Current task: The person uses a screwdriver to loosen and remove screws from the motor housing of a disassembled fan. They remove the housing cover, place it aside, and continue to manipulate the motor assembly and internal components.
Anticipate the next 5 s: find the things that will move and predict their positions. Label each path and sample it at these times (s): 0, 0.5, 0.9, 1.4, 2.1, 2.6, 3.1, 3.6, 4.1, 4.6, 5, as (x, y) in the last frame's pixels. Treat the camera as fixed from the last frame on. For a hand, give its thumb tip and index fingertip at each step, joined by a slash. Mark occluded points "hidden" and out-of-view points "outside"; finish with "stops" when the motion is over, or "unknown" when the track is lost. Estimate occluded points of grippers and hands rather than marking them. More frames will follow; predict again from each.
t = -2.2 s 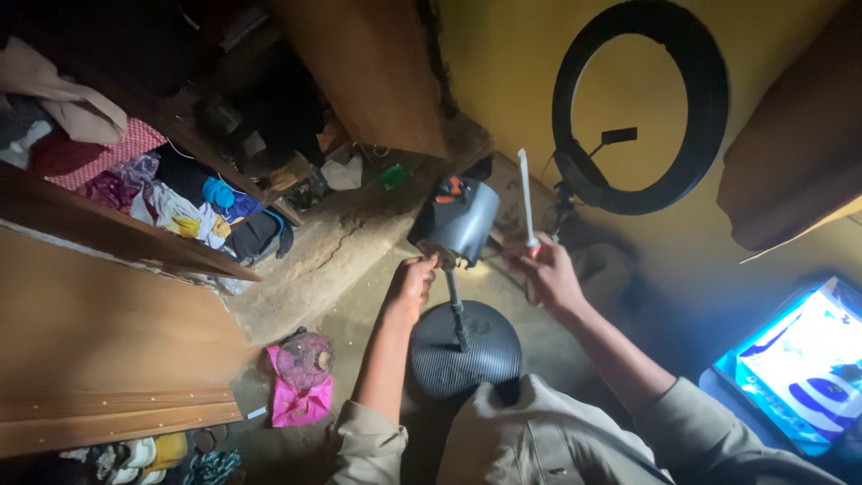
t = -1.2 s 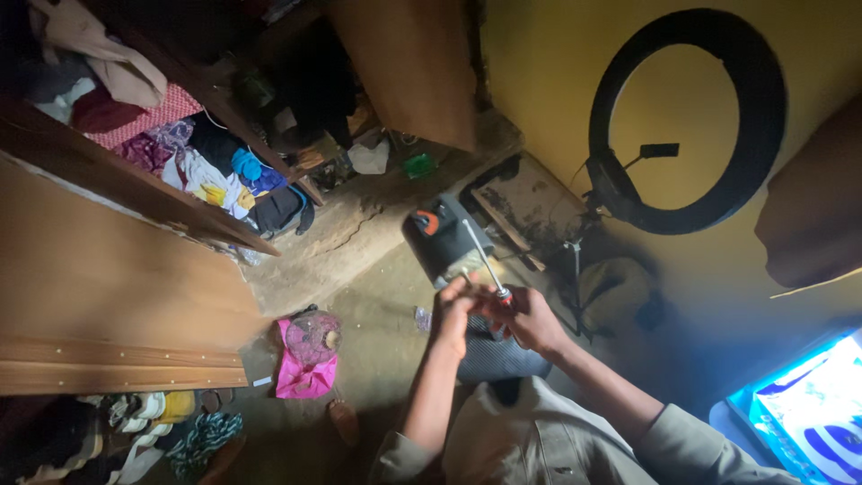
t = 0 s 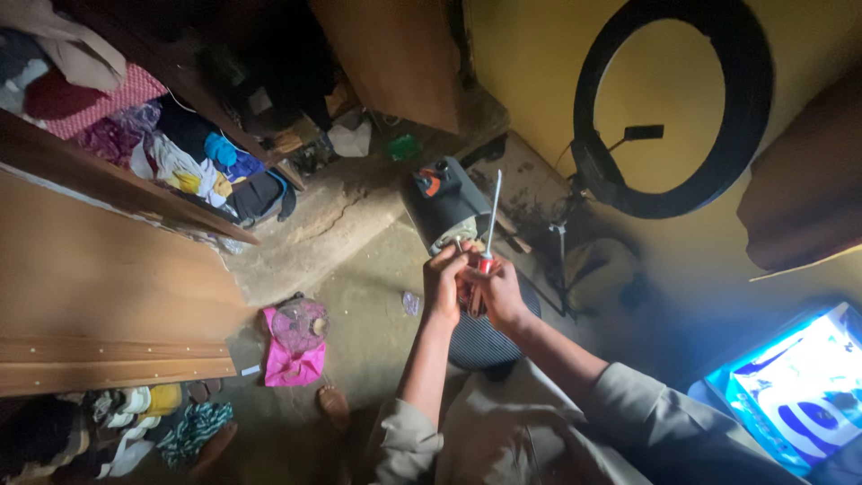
red-handled screwdriver: (488, 251) (483, 259) (540, 224) (527, 232) (529, 242) (525, 240) (530, 240) (523, 236) (524, 236) (516, 244) (532, 247)
fan motor with black housing: (446, 206) (457, 209) (467, 208) (468, 210) (471, 219) (469, 216) (466, 216) (467, 211) (466, 207) (458, 211) (458, 203)
left hand: (464, 256)/(470, 244) (466, 263)/(474, 251) (437, 257)/(433, 259) (463, 235)/(429, 221) (472, 243)/(435, 232) (465, 243)/(431, 234) (449, 235)/(414, 231) (464, 228)/(429, 203) (458, 222)/(427, 206) (446, 224)/(419, 211) (450, 247)/(435, 239)
right hand: (464, 269)/(465, 264) (465, 275)/(464, 275) (519, 242)/(520, 241) (512, 254)/(511, 222) (514, 263)/(516, 227) (512, 264)/(514, 231) (516, 261)/(518, 233) (511, 261)/(510, 231) (509, 261)/(506, 230) (504, 269)/(501, 236) (525, 284)/(520, 248)

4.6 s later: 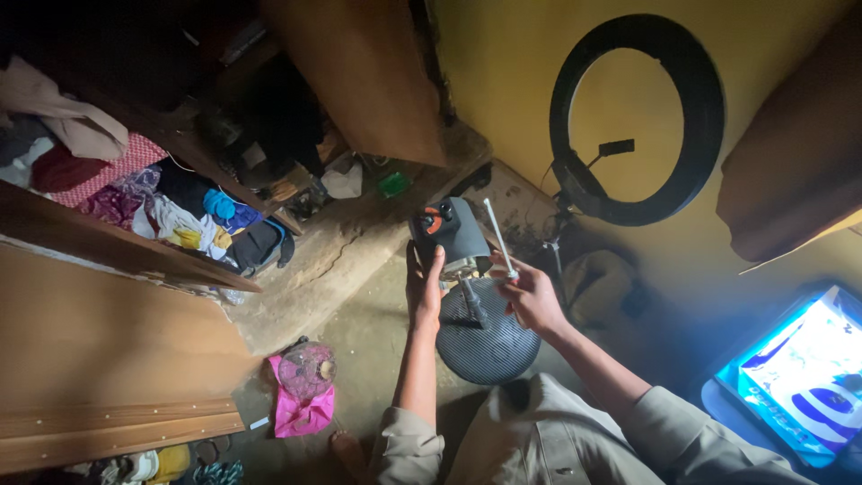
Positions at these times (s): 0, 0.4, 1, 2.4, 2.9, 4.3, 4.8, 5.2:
red-handled screwdriver: (508, 263) (523, 264) (565, 277) (799, 359) (790, 358) (790, 358) (790, 358) hidden
small black knob: hidden hidden hidden hidden hidden (471, 244) (465, 206) (430, 202)
left hand: (440, 250)/(414, 241) (446, 272)/(430, 265) (550, 276)/(557, 279) (701, 355)/(711, 354) (651, 354)/(657, 350) (452, 320)/(467, 314) (453, 313)/(467, 309) (464, 300)/(478, 296)
right hand: (500, 288)/(494, 256) (521, 301)/(513, 266) (574, 337)/(569, 291) (761, 369)/(779, 365) (828, 359)/(828, 356) (488, 243)/(474, 234) (478, 208)/(471, 196) (438, 200)/(420, 196)

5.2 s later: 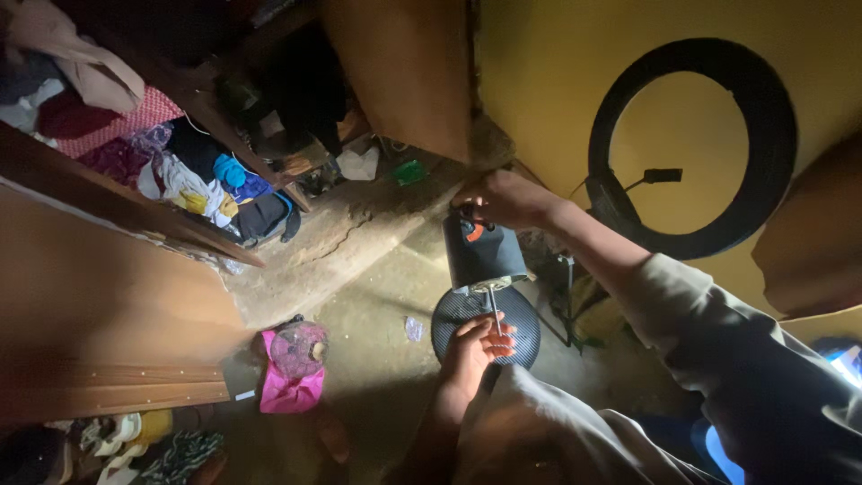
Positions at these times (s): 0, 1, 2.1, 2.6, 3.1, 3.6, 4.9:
right hand: (477, 211)/(457, 203) (475, 226)/(470, 213) (469, 225)/(473, 209) (465, 228)/(467, 205) (468, 216)/(476, 214) (463, 215)/(469, 208) (474, 224)/(468, 225)

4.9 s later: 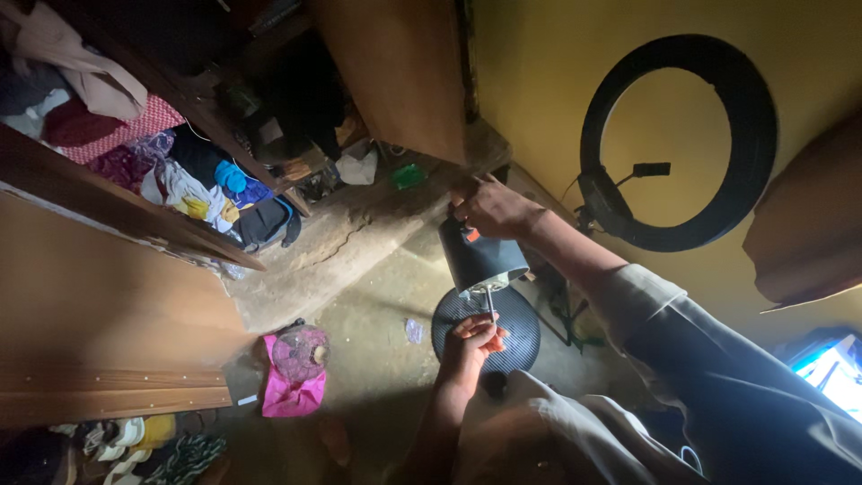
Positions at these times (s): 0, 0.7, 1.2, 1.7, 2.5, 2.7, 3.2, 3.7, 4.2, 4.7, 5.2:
right hand: (465, 220)/(459, 222) (469, 224)/(461, 220) (459, 227)/(459, 213) (463, 216)/(469, 210) (458, 227)/(472, 217) (457, 224)/(465, 210) (461, 222)/(455, 215) (463, 222)/(453, 218) (452, 226)/(464, 208) (462, 230)/(469, 233) (476, 236)/(454, 229)

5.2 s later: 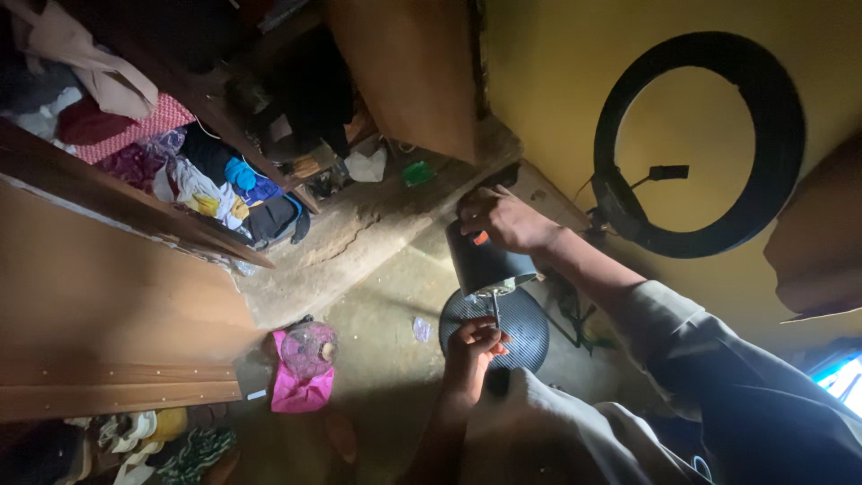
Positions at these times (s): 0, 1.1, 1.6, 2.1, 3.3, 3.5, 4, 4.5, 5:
left hand: (497, 332)/(495, 321) (494, 326)/(503, 334) (456, 312)/(491, 313) (463, 320)/(504, 313) (470, 318)/(512, 309) (469, 317)/(508, 310) (475, 314)/(508, 312) (476, 321)/(510, 319) (473, 324)/(506, 323)
right hand: (486, 237)/(464, 230) (518, 307)/(518, 297) (498, 325)/(491, 333) (498, 326)/(499, 328) (498, 326)/(499, 333) (494, 330)/(500, 334) (511, 314)/(497, 329) (504, 323)/(496, 333) (498, 325)/(492, 337)

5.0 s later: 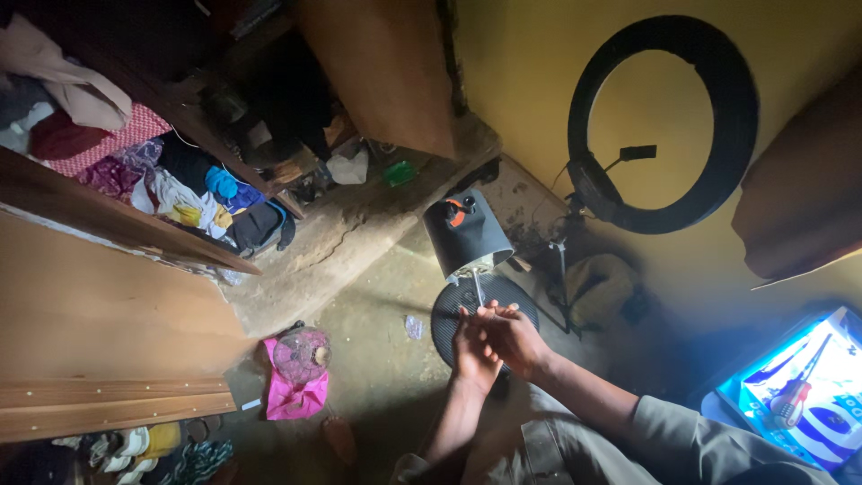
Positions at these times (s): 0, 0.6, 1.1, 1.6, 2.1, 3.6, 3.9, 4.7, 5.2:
left hand: (461, 310)/(493, 306) (459, 314)/(488, 309) (465, 314)/(484, 315) (466, 320)/(486, 322) (467, 309)/(493, 310) (467, 307)/(488, 324) (468, 310)/(497, 312) (463, 309)/(486, 325) (460, 312)/(492, 313)

